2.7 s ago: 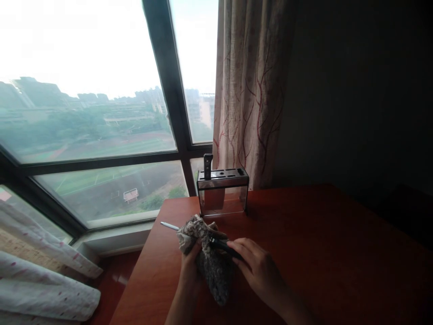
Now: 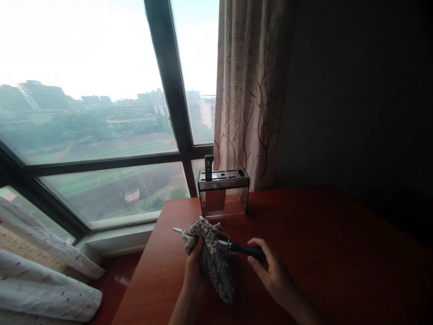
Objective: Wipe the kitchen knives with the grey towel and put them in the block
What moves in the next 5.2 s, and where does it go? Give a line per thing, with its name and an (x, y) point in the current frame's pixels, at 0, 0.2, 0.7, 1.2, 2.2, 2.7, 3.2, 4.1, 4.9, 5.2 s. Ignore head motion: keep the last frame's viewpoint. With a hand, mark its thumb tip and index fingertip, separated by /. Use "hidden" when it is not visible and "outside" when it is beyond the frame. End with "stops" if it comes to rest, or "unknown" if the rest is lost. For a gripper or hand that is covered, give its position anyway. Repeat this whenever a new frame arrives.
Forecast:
honing steel with black handle: (221, 243) (212, 240) (218, 241) (230, 244) (208, 239) (211, 244) (231, 254) (206, 241) (200, 236) (215, 248)
grey patterned towel: (211, 255) (216, 259) (207, 254) (195, 248) (218, 260) (214, 259) (193, 249) (216, 260) (225, 245) (237, 233)
left hand: (205, 237)/(211, 232) (212, 241)/(217, 233) (202, 237)/(205, 227) (185, 236)/(188, 227) (213, 243)/(216, 238) (212, 241)/(214, 232) (189, 234)/(190, 229) (212, 243)/(217, 239) (213, 235)/(216, 226) (229, 249)/(219, 226)
right hand: (251, 257)/(247, 245) (243, 259)/(239, 248) (251, 251)/(247, 249) (263, 246)/(260, 254) (234, 258)/(231, 248) (244, 247)/(233, 265) (265, 251)/(258, 266) (226, 262)/(218, 253) (220, 271)/(213, 253) (248, 236)/(236, 228)

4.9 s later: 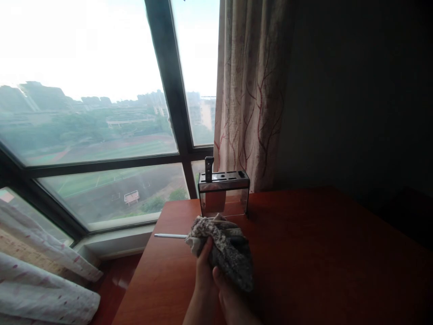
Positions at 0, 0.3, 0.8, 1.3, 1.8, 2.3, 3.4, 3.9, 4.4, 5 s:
honing steel with black handle: (200, 238) (214, 251) (227, 237) (237, 241) (231, 238) (235, 239) (236, 241) (238, 248) (230, 234) (235, 243)
grey patterned towel: (224, 247) (236, 235) (256, 229) (250, 237) (248, 243) (252, 243) (247, 248) (249, 258) (251, 245) (251, 245)
left hand: (213, 237)/(215, 228) (228, 252)/(218, 228) (207, 237)/(216, 255) (221, 243)/(227, 264) (212, 240)/(220, 260) (220, 245)/(228, 261) (216, 244)/(219, 263) (215, 245)/(217, 260) (211, 242)/(214, 254) (229, 253)/(235, 259)
right hand: (219, 273)/(213, 256) (248, 238)/(236, 230) (264, 236)/(262, 227) (252, 243)/(251, 234) (246, 242)/(249, 233) (253, 235)/(255, 232) (256, 244)/(253, 240) (253, 246)/(250, 243) (261, 238)/(254, 238) (252, 237)/(253, 236)

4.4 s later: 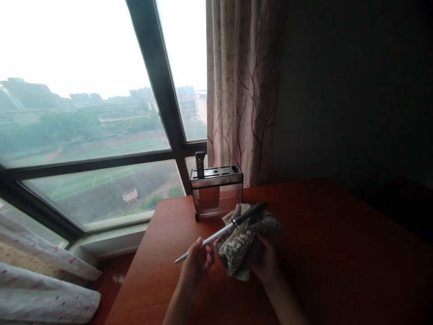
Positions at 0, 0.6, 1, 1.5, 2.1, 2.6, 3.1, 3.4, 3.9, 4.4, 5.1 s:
honing steel with black handle: (224, 230) (229, 239) (231, 237) (232, 241) (227, 245) (224, 236) (232, 242) (227, 244) (223, 238) (229, 244) (226, 245)
grey patterned towel: (246, 239) (245, 240) (245, 238) (246, 250) (250, 233) (248, 233) (253, 232) (251, 231) (249, 231) (253, 231) (253, 232)
left hand: (204, 239)/(208, 251) (222, 249)/(229, 255) (218, 251)/(225, 254) (213, 249)/(221, 256) (215, 245)/(224, 261) (204, 238)/(215, 248) (215, 240)/(225, 255) (213, 240)/(224, 257) (206, 239)/(211, 251) (218, 246)/(222, 257) (215, 247)/(219, 258)
right hand: (256, 232)/(249, 232) (246, 231)/(247, 230) (253, 230)/(246, 229) (251, 240)/(248, 237) (256, 231)/(250, 227) (253, 229)/(252, 223) (262, 233)/(255, 227) (259, 225)/(255, 218) (252, 231)/(253, 223) (262, 234)/(257, 228) (262, 231)/(257, 224)

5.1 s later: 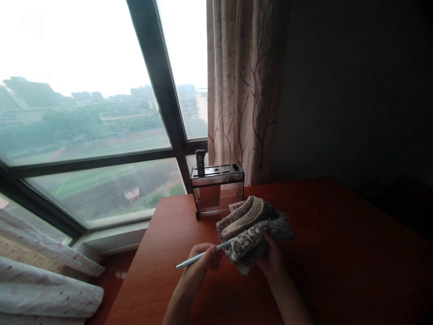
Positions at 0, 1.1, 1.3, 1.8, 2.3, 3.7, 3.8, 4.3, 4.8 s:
honing steel with black handle: (227, 244) (234, 243) (236, 242) (234, 239) (239, 239) (238, 247) (236, 242) (238, 241) (241, 248)
left hand: (215, 246)/(220, 256) (227, 250)/(229, 250) (230, 250)/(230, 264) (226, 251)/(227, 247) (227, 251)/(227, 269) (230, 256)/(229, 269) (228, 255)/(228, 259) (228, 252)/(225, 268) (233, 258)/(230, 276)
right hand: (262, 229)/(258, 223) (264, 223)/(261, 216) (257, 229)/(259, 217) (254, 226)/(260, 217) (255, 233)/(258, 226) (262, 232)/(259, 225) (257, 228)/(258, 222) (261, 227)/(263, 220) (263, 225)/(261, 219)

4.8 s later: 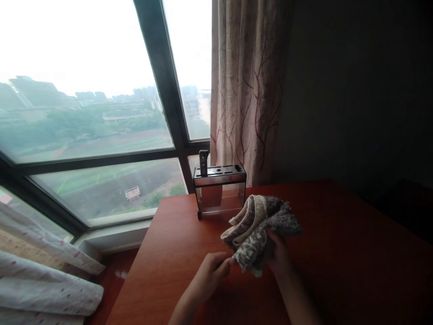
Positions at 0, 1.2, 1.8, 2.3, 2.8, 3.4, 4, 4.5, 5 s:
honing steel with black handle: (242, 248) (245, 249) (236, 236) (240, 244) (233, 233) (243, 234) (238, 232) (229, 226) (234, 224)
grey patterned towel: (260, 230) (262, 216) (263, 212) (264, 220) (254, 226) (240, 233) (238, 250) (231, 272) (237, 258)
left hand: (234, 257)/(231, 275) (237, 262)/(244, 275) (226, 252)/(229, 248) (230, 255)/(237, 273) (234, 253)/(238, 253) (213, 241)/(217, 251) (241, 204)/(244, 196) (228, 188)/(230, 183) (237, 204)/(240, 199)
right hand: (264, 225)/(263, 220) (270, 210)/(259, 212) (264, 204)/(268, 202) (276, 208)/(264, 209) unknown

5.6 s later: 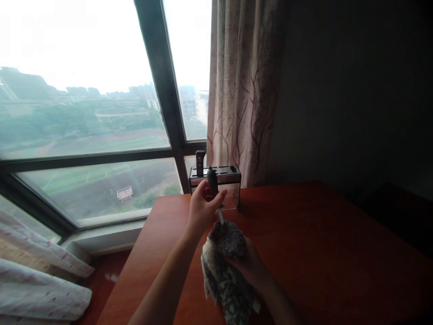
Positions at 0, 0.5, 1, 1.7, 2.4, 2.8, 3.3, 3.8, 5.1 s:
honing steel with black handle: (221, 216) (229, 223) (219, 212) (223, 215) (232, 222) (224, 215) (219, 180) (205, 129) (215, 163)
grey patterned towel: (226, 266) (232, 261) (229, 273) (229, 269) (233, 259) (228, 260) (239, 265) (233, 273) (233, 272)
left hand: (228, 193)/(219, 192) (226, 195)/(230, 196) (217, 181)/(211, 185) (216, 184)/(222, 180) (232, 195)/(234, 187) (221, 188)/(217, 179) (208, 148)/(202, 139) (199, 99)/(191, 87) (216, 140)/(218, 128)
right hand: (222, 253)/(222, 242) (228, 241)/(227, 230) (226, 262)/(224, 249) (233, 253)/(228, 235) (231, 236)/(229, 223) (226, 241)/(224, 231) (242, 244)/(237, 244) (235, 254)/(228, 255) (236, 252)/(228, 254)

